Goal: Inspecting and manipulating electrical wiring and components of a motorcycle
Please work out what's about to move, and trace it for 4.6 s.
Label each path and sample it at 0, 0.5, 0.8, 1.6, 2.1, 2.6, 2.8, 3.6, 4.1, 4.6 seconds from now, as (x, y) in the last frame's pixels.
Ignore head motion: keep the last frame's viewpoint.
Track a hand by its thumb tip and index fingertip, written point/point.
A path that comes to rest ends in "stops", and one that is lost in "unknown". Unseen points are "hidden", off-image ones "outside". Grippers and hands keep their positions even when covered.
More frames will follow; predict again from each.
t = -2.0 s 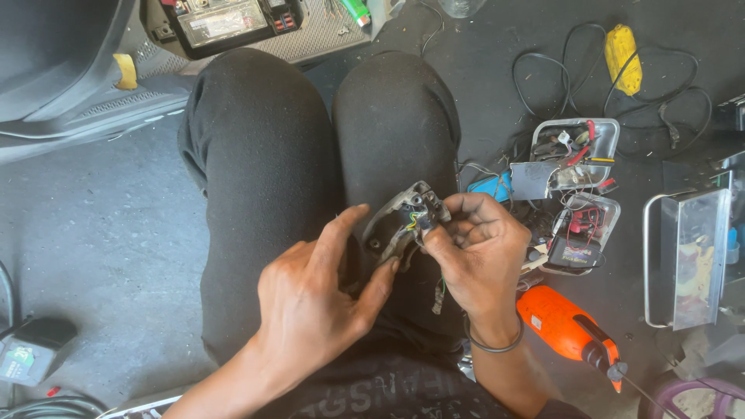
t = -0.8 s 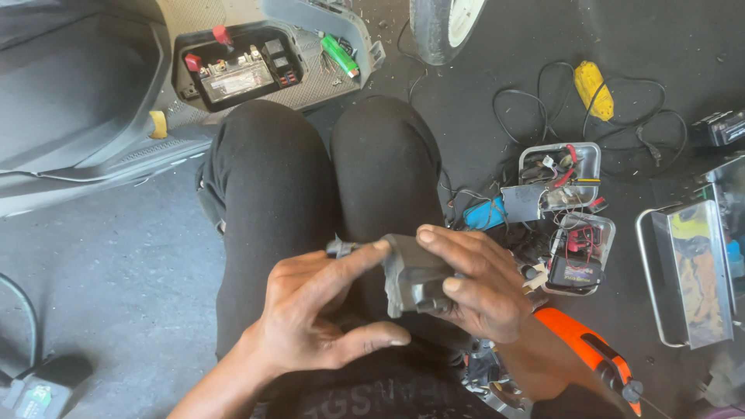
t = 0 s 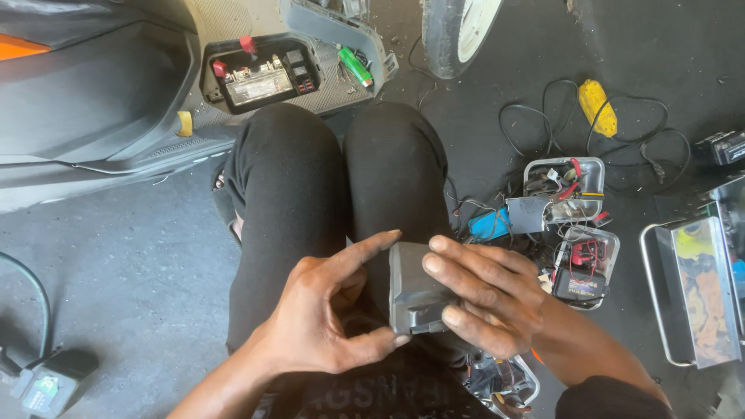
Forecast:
dark grey handlebar switch housing with wires: (419, 287) (410, 283) (401, 279) (385, 279) (385, 302) (385, 301) (393, 290) (403, 238) (406, 225) (407, 225)
left hand: (402, 332)/(399, 233) (415, 338)/(386, 224) (403, 327)/(380, 224) (381, 329)/(385, 227) (383, 374)/(371, 238) (382, 370)/(369, 239) (392, 356)/(380, 225) (385, 192)/(374, 260) (396, 190)/(360, 244) (397, 191)/(354, 251)
right hand: (445, 302)/(452, 311) (429, 293)/(450, 306) (411, 303)/(435, 282) (392, 303)/(433, 296) (392, 320)/(429, 311) (456, 316)/(442, 251) (442, 329)/(421, 238) (426, 243)/(430, 198) (423, 220)/(427, 197) (420, 215)/(427, 203)

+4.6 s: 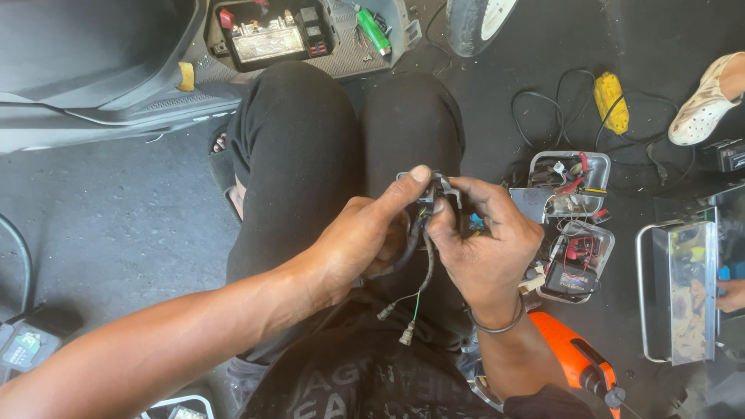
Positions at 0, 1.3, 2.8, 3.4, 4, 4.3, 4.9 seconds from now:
dark grey handlebar switch housing with wires: (428, 206) (436, 203) (421, 213) (403, 217) (366, 195) (391, 180) (390, 161)
left hand: (423, 169)/(372, 229) (406, 220)/(421, 191) (390, 222)/(407, 183) (374, 227)/(387, 191) (345, 198)/(351, 162) (373, 185)/(379, 147) (371, 172)/(380, 139)
right hand: (441, 196)/(450, 184) (451, 204)/(455, 192) (434, 211)/(442, 198) (413, 227)/(451, 160) (379, 210)/(382, 155) (403, 196)/(408, 146) (400, 170)/(406, 129)

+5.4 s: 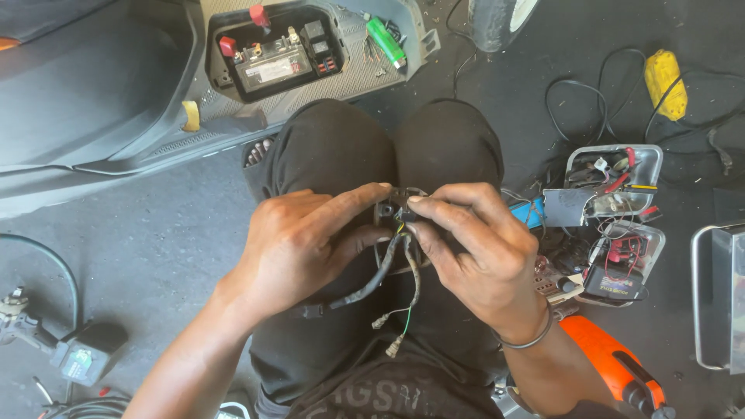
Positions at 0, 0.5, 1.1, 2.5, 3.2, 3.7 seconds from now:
dark grey handlebar switch housing with wires: (402, 221) (444, 241) (478, 253) (471, 251) (468, 251) (476, 254)
left hand: (389, 234)/(384, 188) (326, 60)/(318, 100) (377, 97)/(381, 102) outside outside (374, 65)/(383, 71)
right hand: (416, 216)/(416, 201) (463, 237)/(469, 216) (499, 245)/(505, 229) (491, 237)/(495, 225) (492, 239)/(493, 227) (498, 246)/(501, 232)

